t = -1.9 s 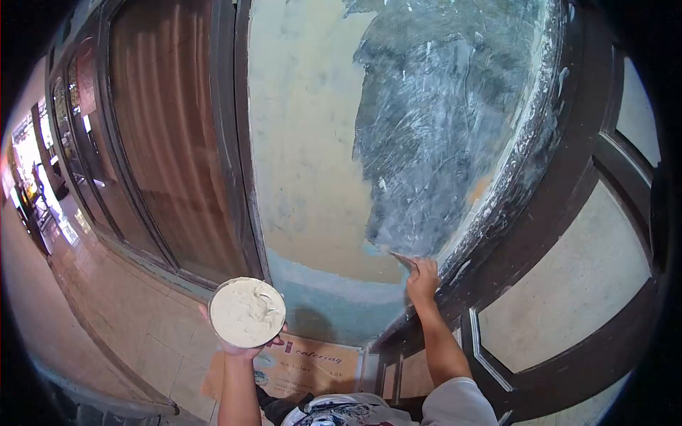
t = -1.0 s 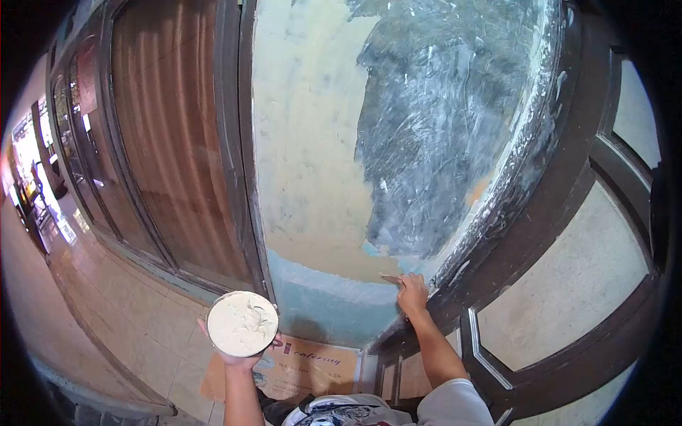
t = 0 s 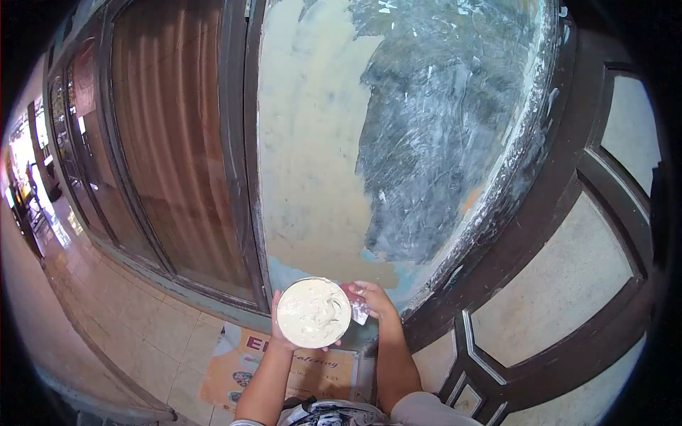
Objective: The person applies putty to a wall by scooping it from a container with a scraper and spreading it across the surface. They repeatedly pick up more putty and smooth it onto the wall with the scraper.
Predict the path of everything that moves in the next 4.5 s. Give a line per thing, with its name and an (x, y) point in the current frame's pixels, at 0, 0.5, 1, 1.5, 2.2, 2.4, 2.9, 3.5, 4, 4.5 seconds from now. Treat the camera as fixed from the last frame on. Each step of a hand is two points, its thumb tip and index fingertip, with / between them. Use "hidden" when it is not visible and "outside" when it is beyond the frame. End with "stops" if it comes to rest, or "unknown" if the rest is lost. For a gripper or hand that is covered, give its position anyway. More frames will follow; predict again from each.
round container of cream putty: (314, 313) (290, 295) (287, 301) (288, 308) (299, 312) (301, 315) (279, 326) (262, 328) (275, 335) (272, 334)
red-handled putty scraper: (357, 305) (344, 276) (332, 295) (331, 302) (335, 303) (337, 302) (368, 285) (417, 272) (409, 270) (407, 265)
left hand: (272, 289)/(318, 285) (250, 271)/(303, 271) (248, 275)/(304, 281) (249, 281)/(305, 288) (260, 284)/(315, 292) (261, 285)/(317, 294) (238, 302)/(291, 300) (220, 313)/(270, 303) (232, 325)/(274, 308) (229, 327)/(270, 310)
right hand: (351, 285)/(344, 281) (354, 275)/(353, 269) (343, 311)/(330, 301) (340, 321)/(323, 312) (342, 322)/(329, 312) (343, 320)/(331, 310) (379, 302)/(377, 292) (424, 271)/(427, 266) (413, 269)/(417, 270) (413, 267)/(415, 266)

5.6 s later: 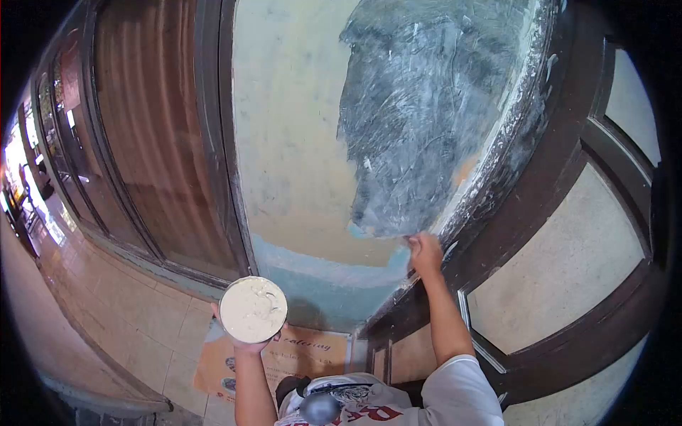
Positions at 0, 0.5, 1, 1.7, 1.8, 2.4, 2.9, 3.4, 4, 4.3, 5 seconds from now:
round container of cream putty: (253, 310) (251, 313) (257, 308) (263, 304) (263, 304) (259, 306) (262, 305) (263, 304) (262, 304) (263, 306) (287, 297)
red-handled putty scraper: (409, 240) (400, 242) (382, 266) (393, 263) (407, 255) (401, 256) (393, 266) (409, 245) (386, 268) (402, 244) (370, 261)
left hand: (211, 304)/(259, 286) (211, 308)/(255, 289) (214, 303)/(261, 283) (221, 296)/(267, 279) (220, 297)/(266, 279) (218, 298)/(263, 282) (219, 297)/(266, 281) (220, 296)/(263, 277) (221, 294)/(265, 279) (220, 297)/(265, 281) (244, 278)/(297, 269)
right hand: (411, 243)/(413, 243) (407, 247)/(408, 247) (396, 257)/(398, 257) (404, 259)/(406, 258) (409, 253)/(412, 253) (410, 257)/(411, 257) (404, 265)/(404, 264) (413, 249)/(413, 249) (401, 262)/(402, 261) (409, 245)/(412, 246) (370, 238)/(367, 238)

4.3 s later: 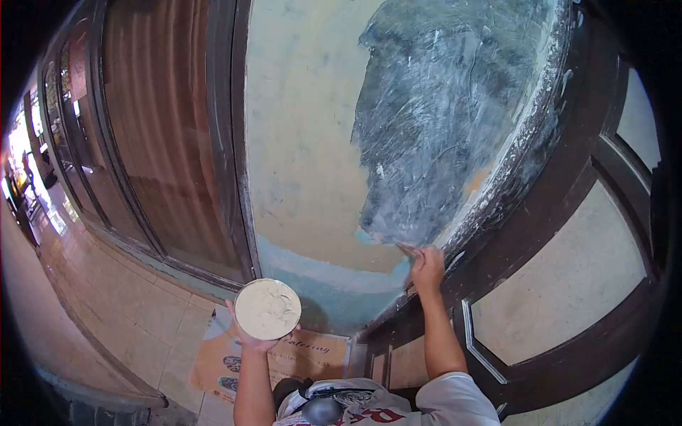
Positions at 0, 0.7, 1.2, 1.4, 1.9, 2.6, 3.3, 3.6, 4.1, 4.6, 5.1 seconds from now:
round container of cream putty: (267, 310) (294, 303) (300, 305) (286, 304) (271, 292) (268, 292) (277, 299) (280, 299) (286, 300) (287, 303) (284, 309)
red-handled putty scraper: (409, 251) (379, 269) (347, 288) (350, 288) (317, 279) (308, 290) (313, 293) (315, 292) (319, 288) (321, 284) (332, 274)
left hand: (224, 300)/(271, 284) (250, 281)/(305, 274) (259, 276)/(312, 278) (245, 277)/(299, 278) (228, 265)/(285, 266) (224, 267)/(283, 270) (233, 270)/(291, 277) (238, 269)/(295, 278) (244, 270)/(300, 277) (246, 273)/(302, 280) (243, 287)/(293, 286)
right hand: (416, 253)/(419, 254) (380, 245)/(376, 246) (341, 273)/(338, 277) (351, 276)/(354, 273) (331, 290)/(325, 278) (319, 309)/(305, 297) (321, 313)/(306, 300) (322, 310)/(309, 299) (324, 307)/(310, 295) (322, 302)/(313, 291) (344, 285)/(343, 278)

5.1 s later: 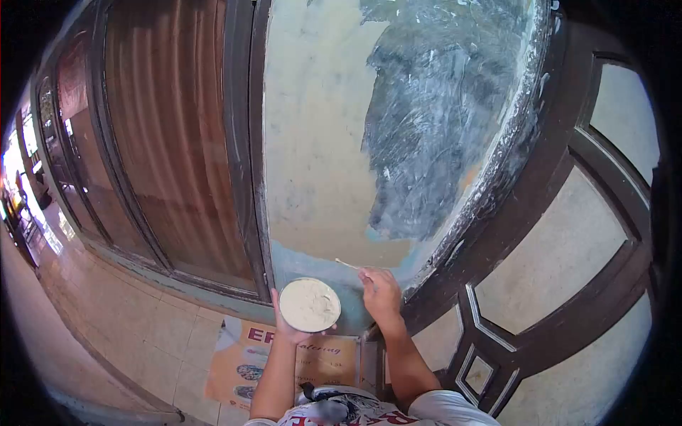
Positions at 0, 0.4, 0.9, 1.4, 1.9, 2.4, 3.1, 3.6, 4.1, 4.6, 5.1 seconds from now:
round container of cream putty: (310, 305) (300, 306) (297, 312) (296, 317) (294, 320) (290, 321) (284, 322) (286, 323) (288, 320) stops
red-handled putty scraper: (353, 267) (378, 239) (384, 223) (375, 242) (387, 209) (371, 249) (373, 240) (385, 233) (399, 210) (381, 242) (383, 232)
left hand: (269, 288)/(317, 283) (259, 293)/(305, 285) (257, 307)/(298, 291) (255, 316)/(297, 297) (252, 319)/(294, 299) (249, 320)/(290, 300) (242, 320)/(281, 299) (245, 320)/(285, 301) (246, 316)/(287, 298) stops
right hand: (364, 276)/(362, 270) (386, 237)/(387, 235) (391, 223)/(391, 222) (388, 231)/(387, 231) (394, 213)/(395, 213) (382, 237)/(383, 237) (385, 232)/(386, 231) (390, 235)/(389, 232) (403, 215)/(404, 214) (394, 234)/(392, 231) (389, 233)/(391, 233)

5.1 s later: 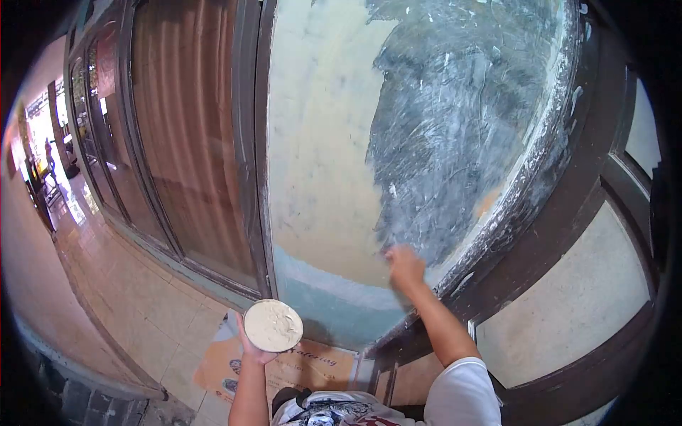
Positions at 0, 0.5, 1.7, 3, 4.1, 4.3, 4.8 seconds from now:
round container of cream putty: (273, 326) (271, 328) (272, 330) (296, 324) (282, 292) (282, 293) (285, 298)
red-handled putty scraper: (386, 252) (418, 228) (378, 261) (347, 315) (325, 294) (322, 294) (321, 299)
left hand: (233, 313)/(276, 305) (232, 317)/(277, 310) (234, 317)/(279, 310) (261, 301)/(302, 300) (245, 266)/(299, 278) stops
right hand: (392, 255)/(394, 254) (404, 251)/(406, 250) (391, 254)/(393, 254) (352, 302)/(356, 301) (338, 316)/(318, 303) stops

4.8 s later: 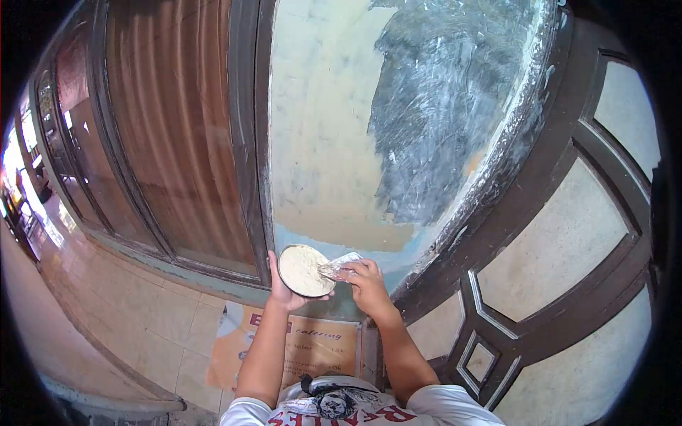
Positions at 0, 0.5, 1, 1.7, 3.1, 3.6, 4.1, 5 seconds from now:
round container of cream putty: (307, 271) (311, 276) (315, 286) (300, 292) (282, 308) (285, 310) (280, 309) (280, 303)
red-handled putty scraper: (340, 265) (343, 269) (347, 268) (377, 257) (391, 216) (389, 217) (385, 211) (393, 209)
left hand: (265, 251)/(319, 252) (271, 255)/(322, 256) (275, 262)/(326, 263) (258, 278)/(305, 268) (242, 304)/(282, 286) (243, 306)/(282, 287) (239, 305)/(274, 286) (238, 296)/(278, 279)
right hand: (357, 283)/(338, 273) (360, 287)/(341, 275) (359, 284)/(347, 271) (387, 253)/(386, 248) (397, 218)/(400, 218) (393, 221)/(395, 217) (393, 214)/(396, 211) (400, 217)/(400, 214)

